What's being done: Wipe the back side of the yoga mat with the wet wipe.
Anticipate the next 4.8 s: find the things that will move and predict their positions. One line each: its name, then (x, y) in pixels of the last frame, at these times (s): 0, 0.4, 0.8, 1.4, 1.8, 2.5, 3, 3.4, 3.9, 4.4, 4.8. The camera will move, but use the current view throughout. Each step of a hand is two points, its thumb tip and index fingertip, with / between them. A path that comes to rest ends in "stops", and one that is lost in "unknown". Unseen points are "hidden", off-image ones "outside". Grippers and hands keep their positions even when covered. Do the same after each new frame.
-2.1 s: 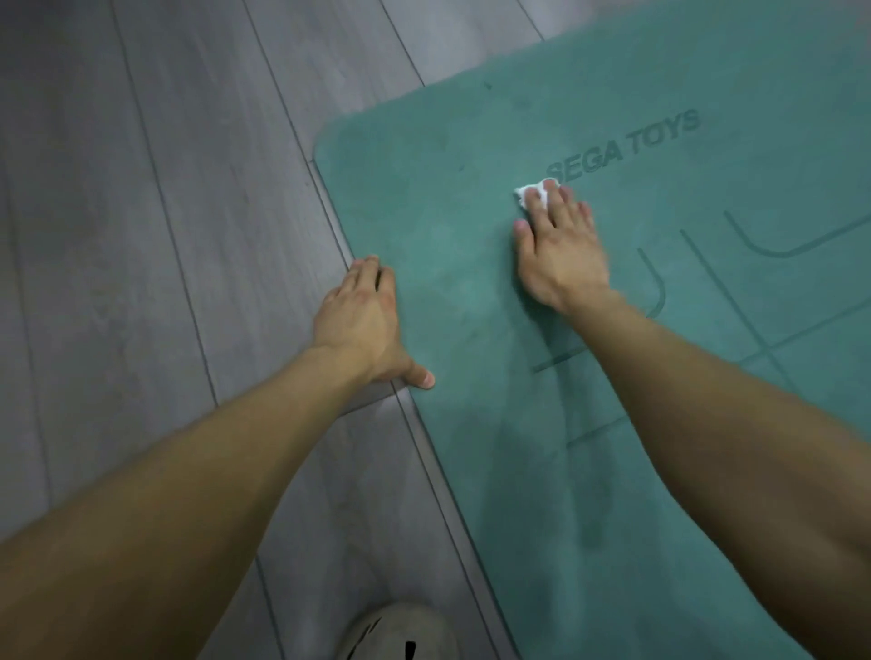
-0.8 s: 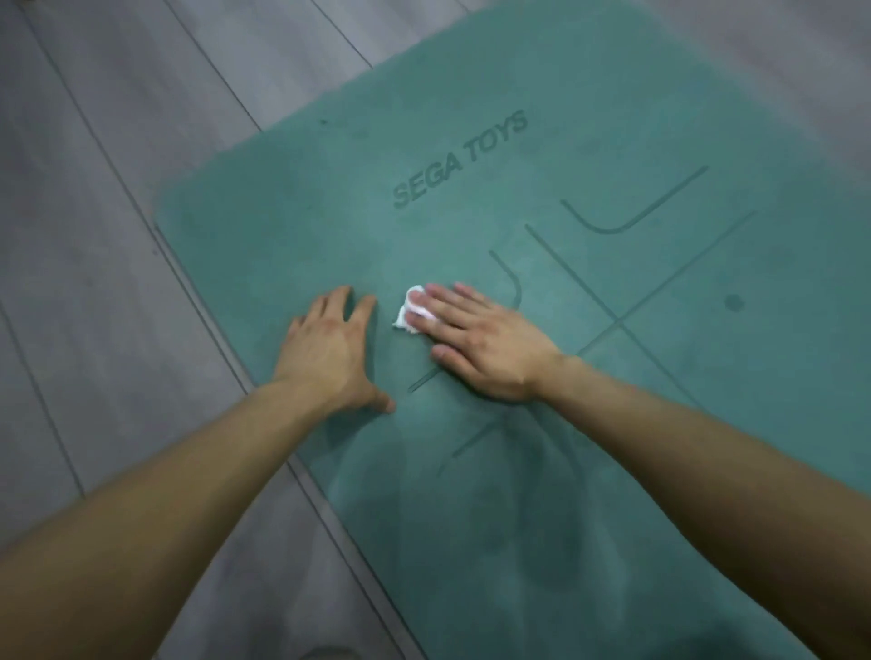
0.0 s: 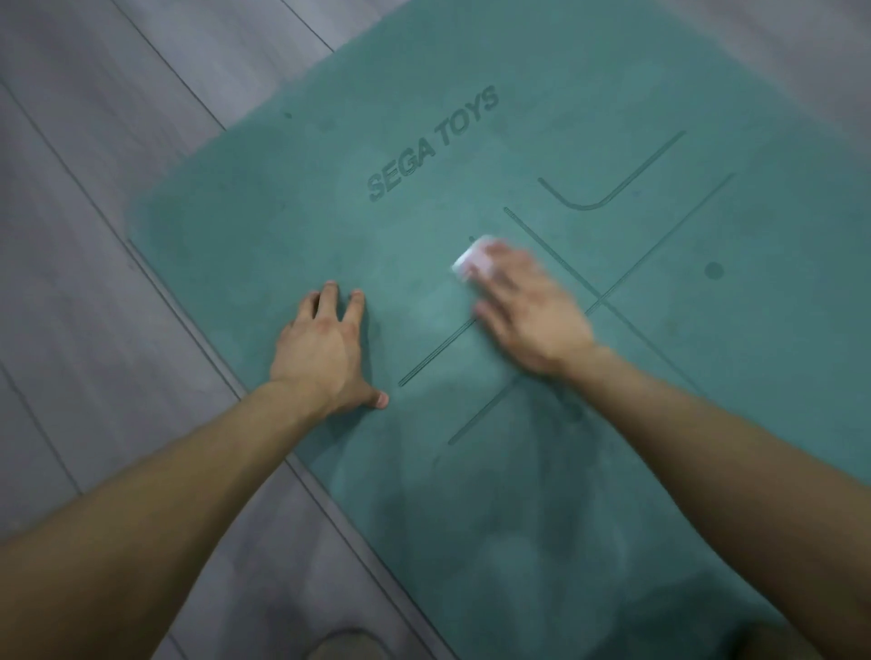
white wet wipe: (474, 259) (422, 314) (513, 220) (506, 168) (505, 229) (458, 300) (527, 302) (504, 307) (522, 314) (404, 402) (432, 331)
left hand: (401, 405)/(357, 279) (395, 404)/(399, 287) (395, 396)/(399, 283) (400, 397)/(403, 284) (401, 400)/(404, 286) (398, 400)/(401, 285) (396, 402)/(398, 287) (393, 404)/(398, 293) (396, 401)/(401, 290) (352, 419)/(336, 357) (314, 413)/(298, 358)
right hand: (478, 297)/(468, 258) (431, 355)/(423, 312) (494, 269)/(504, 238) (501, 187)/(494, 160) (508, 252)/(502, 240) (471, 316)/(451, 309) (540, 316)/(525, 307) (515, 319)/(506, 315) (526, 327)/(519, 325) (409, 419)/(404, 412) (447, 344)/(443, 337)

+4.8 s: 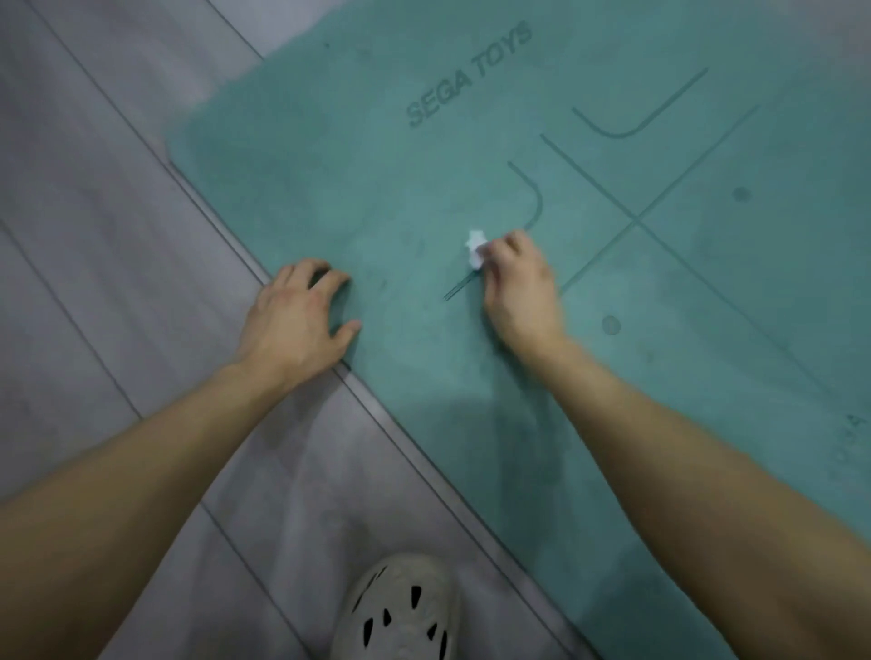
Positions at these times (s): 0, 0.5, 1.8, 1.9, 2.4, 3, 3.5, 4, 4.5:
white wet wipe: (476, 249) (359, 284) (270, 256) (323, 315) (334, 326) (497, 306) (546, 277) (571, 245) (680, 258)
left hand: (362, 327)/(344, 277) (330, 318)/(277, 242) (252, 312)/(257, 244) (251, 310)/(256, 243) (297, 308)/(304, 280) (436, 305)/(451, 269) (490, 319)/(526, 238) (505, 333)/(567, 242) (509, 335)/(570, 243)
right hand: (492, 260)/(486, 256) (373, 293)/(369, 294) (291, 253)/(283, 263) (351, 313)/(337, 321) (366, 325)/(350, 332) (507, 321)/(499, 319) (549, 295)/(541, 293) (577, 258)/(569, 259) (684, 275)/(669, 270)

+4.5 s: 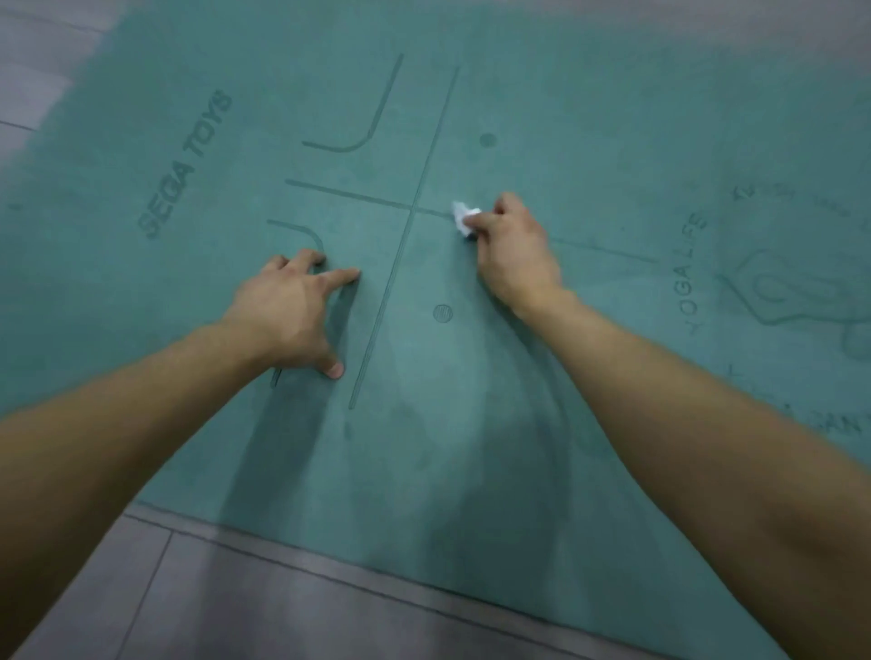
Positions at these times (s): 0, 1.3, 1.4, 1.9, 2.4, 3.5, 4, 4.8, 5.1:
white wet wipe: (465, 219) (489, 222) (402, 289) (368, 359) (385, 343) (349, 415) (354, 442) (316, 508) (374, 467)
left hand: (355, 379)/(363, 260) (357, 374)/(364, 253) (357, 378)/(364, 256) (348, 379)/(340, 298) (335, 460)/(341, 333) (335, 444)/(333, 357) (333, 444)/(333, 355) (312, 526)/(317, 418) (306, 525)/(315, 421)
right hand: (476, 231)/(466, 234) (506, 240)/(494, 235) (414, 300)/(408, 302) (379, 374)/(375, 371) (391, 350)/(404, 356) (356, 420)/(363, 414) (369, 452)/(365, 444) (338, 517)/(334, 508) (378, 490)/(382, 476)

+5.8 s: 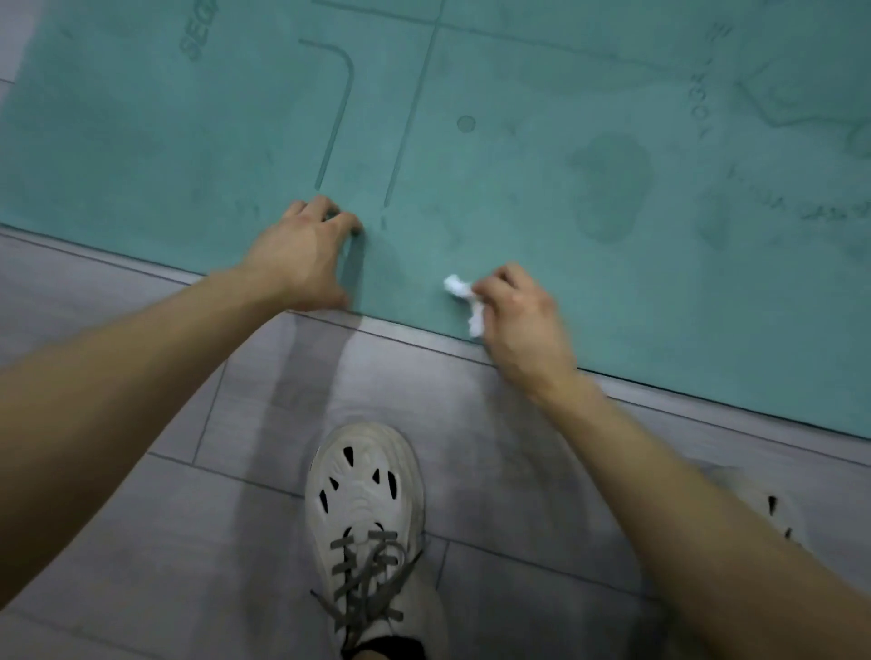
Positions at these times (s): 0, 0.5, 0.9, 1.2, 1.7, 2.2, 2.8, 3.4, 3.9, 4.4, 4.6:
white wet wipe: (468, 301) (578, 214) (495, 230) (483, 218) (474, 213) (460, 218) (488, 206) (504, 160) (497, 171) (584, 132) (467, 213)
left hand: (351, 303)/(355, 229) (419, 230)/(420, 189) (482, 243)/(485, 219) (442, 206)/(438, 210) (478, 218)/(463, 204) (448, 219)/(443, 193) (422, 213)/(435, 191) (432, 214)/(431, 150) (427, 252)/(439, 128) stops
right hand: (485, 303)/(479, 299) (596, 214)/(610, 197) (499, 228)/(504, 221) (504, 222)/(513, 217) (474, 232)/(499, 200) (471, 218)/(482, 207) (507, 202)/(511, 208) (461, 213)/(485, 157) (463, 210)/(481, 157) (545, 169)/(585, 126) (436, 283)/(454, 216)

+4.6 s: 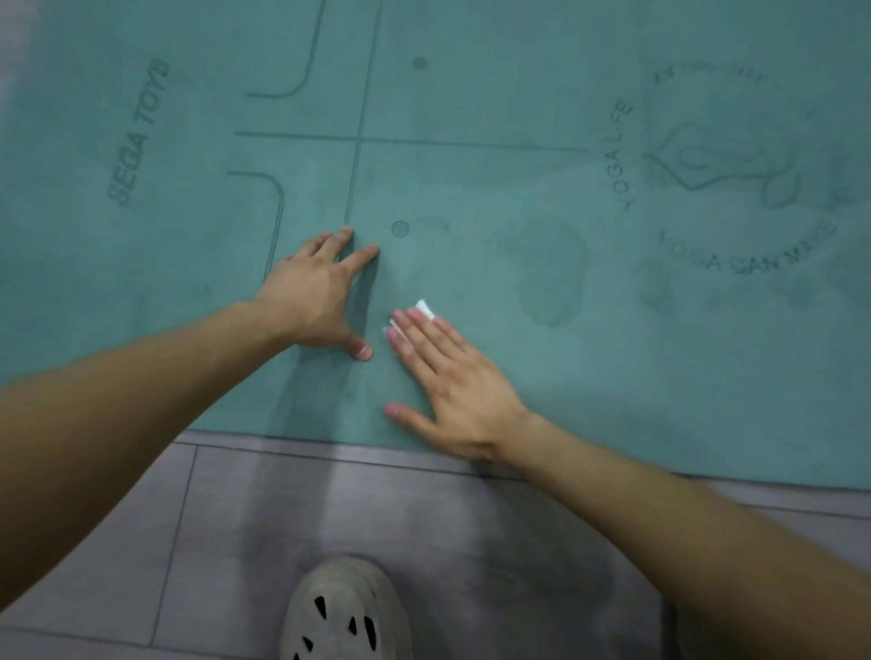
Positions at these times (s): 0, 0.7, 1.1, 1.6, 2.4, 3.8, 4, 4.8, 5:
white wet wipe: (412, 318) (521, 209) (579, 145) (451, 147) (376, 146) (566, 158) (508, 197) (505, 267) (594, 214)
left hand: (382, 362)/(377, 236) (353, 320)/(375, 213) (377, 310)/(369, 183) (373, 307)/(368, 177) (368, 301)/(350, 170) (464, 367)/(428, 233) (462, 367)/(430, 235) stops
right hand: (391, 396)/(401, 321) (470, 248)/(511, 203) (520, 174)/(566, 139) (416, 198)/(438, 146) (387, 186)/(373, 143) (517, 205)/(543, 156) (501, 248)/(492, 195) (496, 322)/(490, 261) (537, 257)/(576, 210)

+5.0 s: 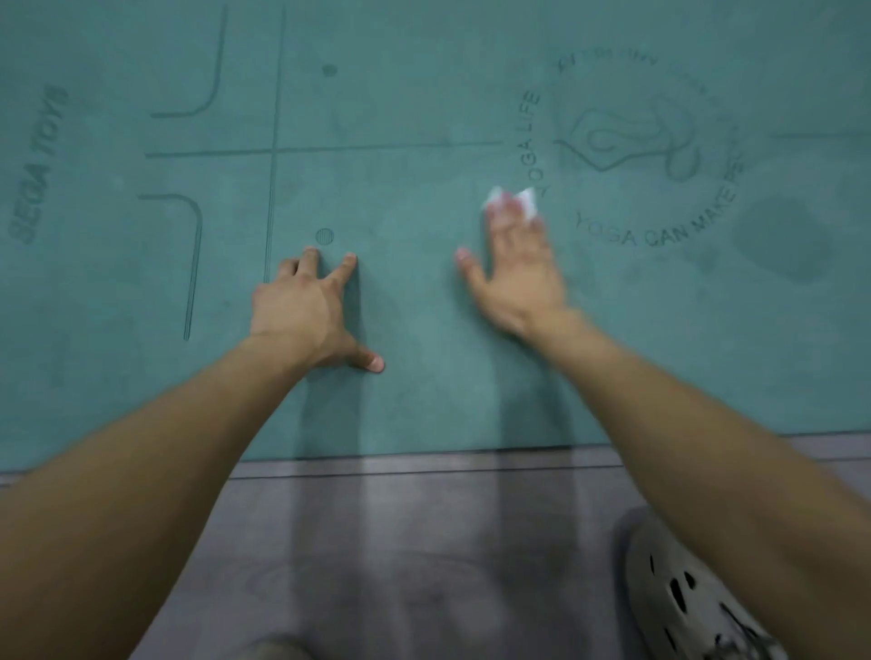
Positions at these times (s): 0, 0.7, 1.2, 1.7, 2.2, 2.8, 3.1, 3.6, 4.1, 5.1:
white wet wipe: (510, 205) (537, 241) (510, 287) (384, 339) (369, 343) (506, 198) (407, 198) (412, 153) (269, 182) (485, 129)
left hand: (398, 370)/(357, 245) (387, 391)/(356, 249) (359, 421)/(371, 314) (351, 427)/(365, 317) (324, 430)/(321, 294) (306, 371)/(303, 285) (294, 363)/(279, 246) (297, 357)/(280, 236) stops
right hand: (460, 252)/(495, 203) (497, 290)/(524, 234) (444, 330)/(495, 281) (338, 412)/(374, 337) (357, 415)/(360, 343) (451, 233)/(495, 188) (397, 243)/(395, 194) (375, 202)/(404, 154) (271, 231)/(258, 190) (456, 168)/(476, 127)

